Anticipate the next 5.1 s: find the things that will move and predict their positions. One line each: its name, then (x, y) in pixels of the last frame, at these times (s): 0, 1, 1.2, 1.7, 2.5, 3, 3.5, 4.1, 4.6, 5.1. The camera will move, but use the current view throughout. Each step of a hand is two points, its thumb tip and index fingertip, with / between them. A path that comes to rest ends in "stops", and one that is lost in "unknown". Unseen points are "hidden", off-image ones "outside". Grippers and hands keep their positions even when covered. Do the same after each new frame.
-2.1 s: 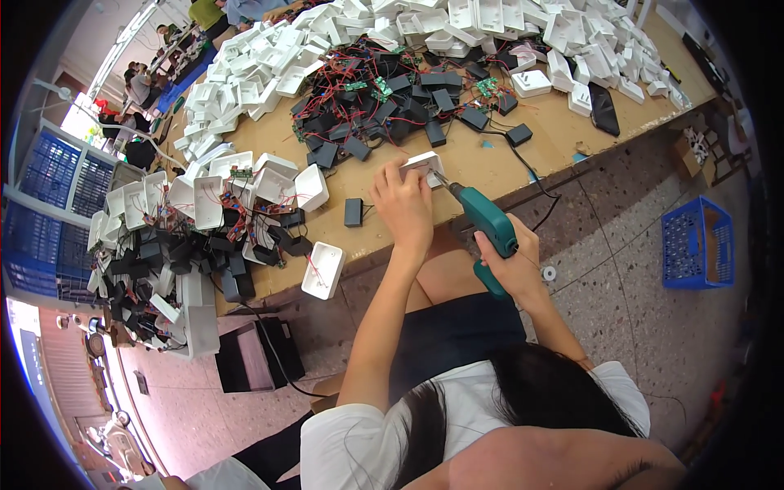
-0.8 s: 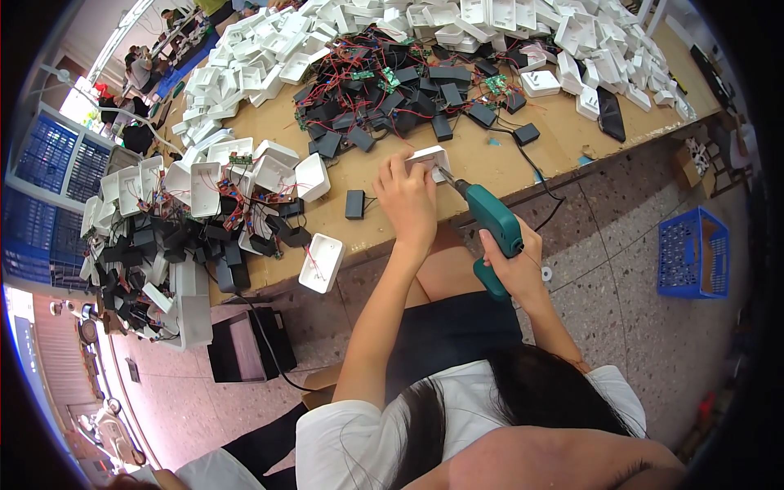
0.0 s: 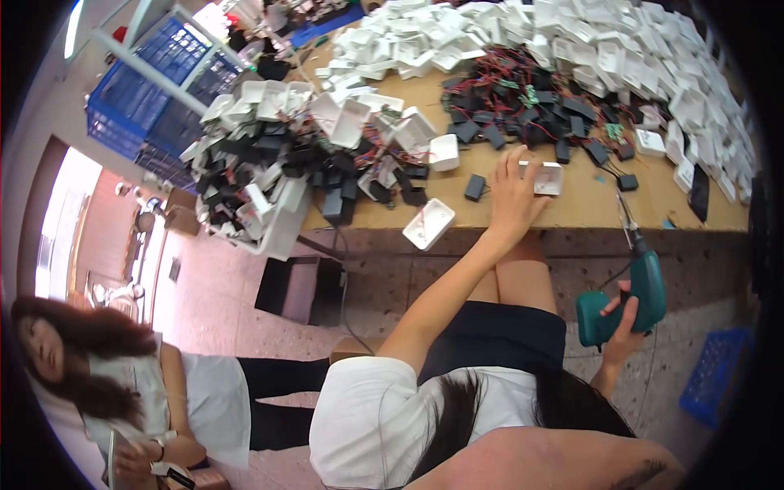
green soldering gun: (646, 284) (573, 334) (578, 314) (658, 265) (719, 220) (690, 210) (679, 233) (680, 214) (688, 205) (638, 188)
white plastic case: (543, 179) (134, 146) (145, 148) hidden hidden hidden hidden hidden hidden hidden
white plastic case: hidden hidden hidden hidden (606, 69) (583, 123) (544, 192) (552, 178) stops
black module with wires: (494, 137) (494, 137) (494, 137) (494, 137) (494, 137) (494, 137) (494, 137) hidden hidden (511, 267)
left hand: (540, 191)/(536, 164) (148, 149)/(125, 156) (160, 147)/(127, 149) (373, 35)/(364, 13) (647, 74)/(645, 67) (614, 124)/(602, 124) (603, 158)/(598, 141) (612, 124)/(610, 104) (600, 96)/(601, 94) (597, 179)/(598, 176)
right hand: (632, 298)/(626, 283) (552, 357)/(553, 331) (558, 339)/(557, 317) (648, 282)/(644, 263) (714, 223)/(708, 214) (684, 217)/(677, 205) (671, 239)/(663, 227) (672, 220)/(666, 209) (677, 208)/(673, 199) (616, 189)/(621, 177)

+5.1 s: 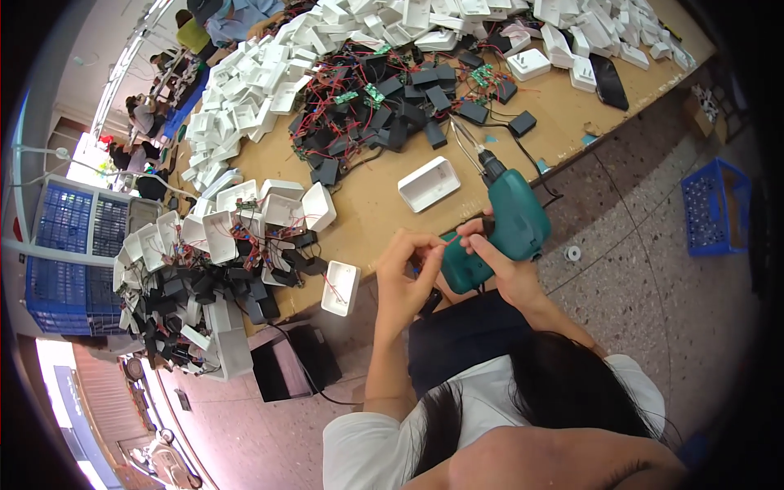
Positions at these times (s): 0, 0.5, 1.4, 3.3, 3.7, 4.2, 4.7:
green soldering gun: (517, 213) (494, 218) (545, 210) (449, 185) (442, 196) (440, 205) (458, 220)
black module with wires: (430, 301) (406, 282) (365, 250) stops
left hand: (435, 246)/(434, 242) (441, 269)/(437, 265) (430, 179)/(427, 177) (394, 166)/(392, 164) (388, 176)/(385, 171) (386, 181)/(382, 176) (383, 188)/(380, 182)
right hand: (475, 240)/(482, 209) (454, 252)/(462, 225) (521, 223)/(530, 208) (438, 201)/(447, 188) (431, 212)/(441, 203) (428, 221)/(438, 214) (443, 236)/(448, 232)

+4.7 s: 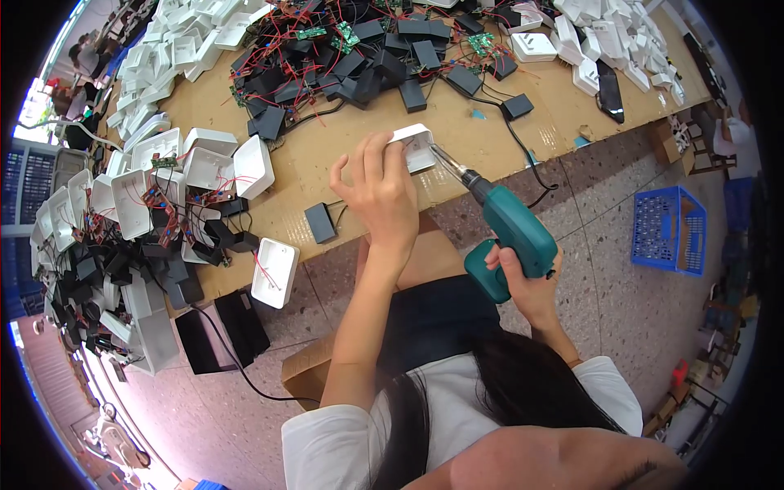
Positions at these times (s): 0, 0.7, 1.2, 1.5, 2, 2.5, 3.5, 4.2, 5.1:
green soldering gun: (518, 229) (592, 333) (597, 343) (566, 318) (520, 262) (594, 253) (528, 231) (510, 233) (498, 248)
white plastic case: (410, 148) (407, 168) (407, 168) (407, 168) (407, 168) (407, 168) (417, 157) stops
left hand: (399, 156)/(399, 147) (429, 235)/(429, 225) (427, 316)/(431, 314) (463, 297)/(462, 293) (453, 262)/(451, 252) (528, 234)/(535, 229) (420, 161)/(416, 154) (413, 161)/(411, 154) (399, 172)/(396, 160)
right hand: (493, 249)/(499, 242) (572, 350)/(561, 325) (577, 364)/(567, 339) (519, 332)/(531, 302) (470, 262)/(475, 249) (572, 257)/(593, 242) (507, 261)/(512, 246) (489, 263)/(506, 255) (473, 278)/(487, 265)

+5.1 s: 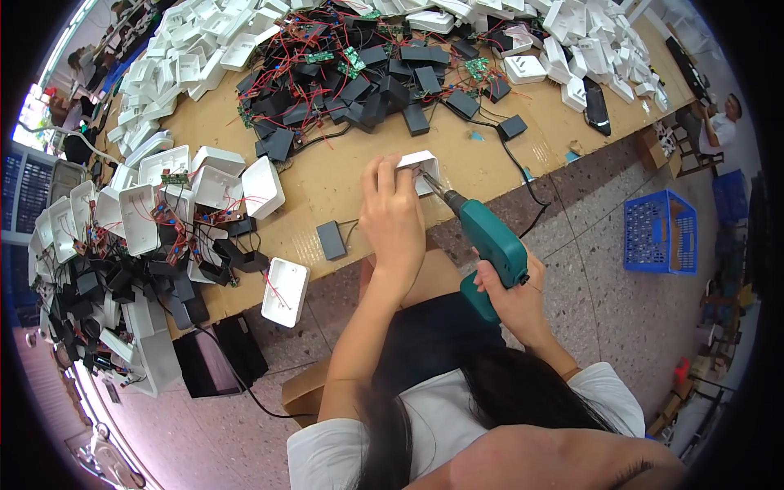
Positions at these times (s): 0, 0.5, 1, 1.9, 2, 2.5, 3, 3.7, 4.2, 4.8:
green soldering gun: (492, 239) (525, 255) (604, 288) (665, 324) (673, 302) (684, 204) (666, 192) (662, 285) (662, 300) (578, 274)
white plastic case: (416, 173) (416, 174) (414, 181) (44, 226) (43, 216) hidden hidden hidden hidden hidden
white plastic case: hidden hidden hidden hidden hidden outside (413, 89) (388, 172) stops
black module with wires: hidden hidden hidden hidden hidden hidden hidden hidden (258, 128) (310, 244)
left hand: (409, 181)/(406, 172) (410, 187)/(410, 182) (438, 214)/(426, 192) unknown
right hand: (473, 265)/(484, 254) (509, 277)/(503, 264) (591, 314)/(568, 291) (656, 350)/(640, 327) (666, 326)/(649, 304) (685, 215)/(665, 200) (667, 205)/(645, 188) (654, 312)/(634, 286) (655, 326)/(634, 298) (569, 298)/(551, 276)

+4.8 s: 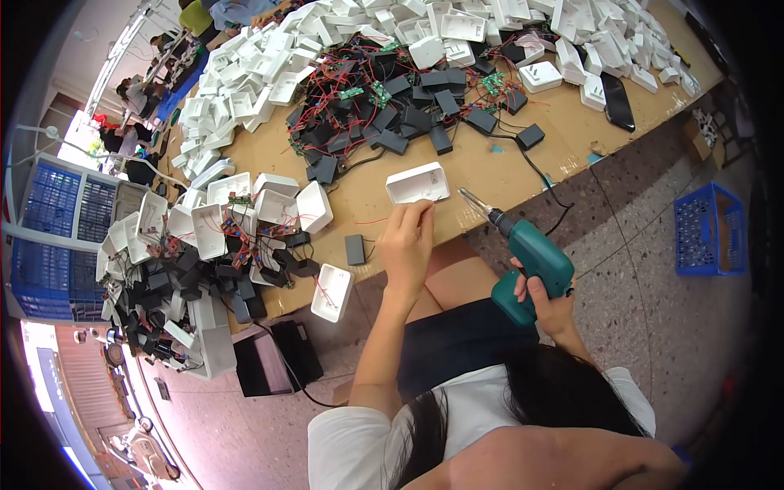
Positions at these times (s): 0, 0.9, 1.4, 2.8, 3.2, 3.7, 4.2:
green soldering gun: (540, 255) (503, 243) (493, 246) (436, 231) (436, 235) (439, 239) (473, 263)
white plastic case: (418, 185) (418, 185) (414, 184) (413, 181) (410, 183) (405, 185) (402, 188)
left hand: (429, 209)/(427, 205) (401, 201)/(403, 198) (398, 191)/(392, 188) (386, 188)/(380, 188) (382, 191)/(376, 191) (380, 192)/(375, 194) (384, 197)/(378, 199)
right hand: (529, 275)/(518, 258) (490, 263)/(480, 248) (475, 266)/(476, 255) (422, 250)/(434, 243) (422, 255)/(432, 249) (423, 257)/(430, 253) (455, 280)/(454, 262)

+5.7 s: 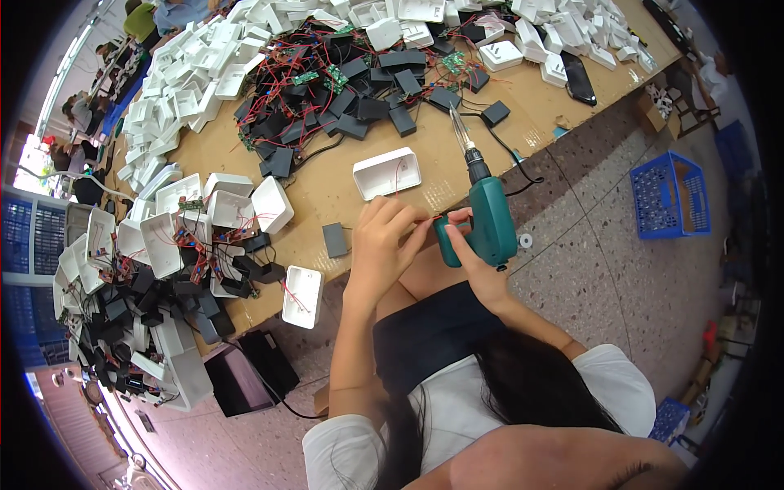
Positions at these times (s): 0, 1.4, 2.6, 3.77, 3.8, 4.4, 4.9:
green soldering gun: (491, 219) (466, 213) (437, 222) (567, 278) (572, 283) (643, 398) (637, 373)
white plastic case: (387, 173) (385, 158) (367, 170) (393, 200) (394, 204) (225, 354) hidden
black module with wires: (334, 240) (334, 240) (334, 240) (334, 240) (334, 240) (313, 249) hidden
left hand: (425, 223)/(420, 219) (390, 171)/(384, 166) (373, 179)/(365, 177) (399, 206)/(388, 201) (402, 210)/(389, 204) (271, 371)/(216, 323) unknown
right hand: (447, 231)/(463, 215) (451, 238)/(460, 219) (418, 246)/(435, 239) (542, 303)/(533, 278) (550, 308)/(540, 283) (625, 422)/(613, 392) (617, 404)/(599, 368)

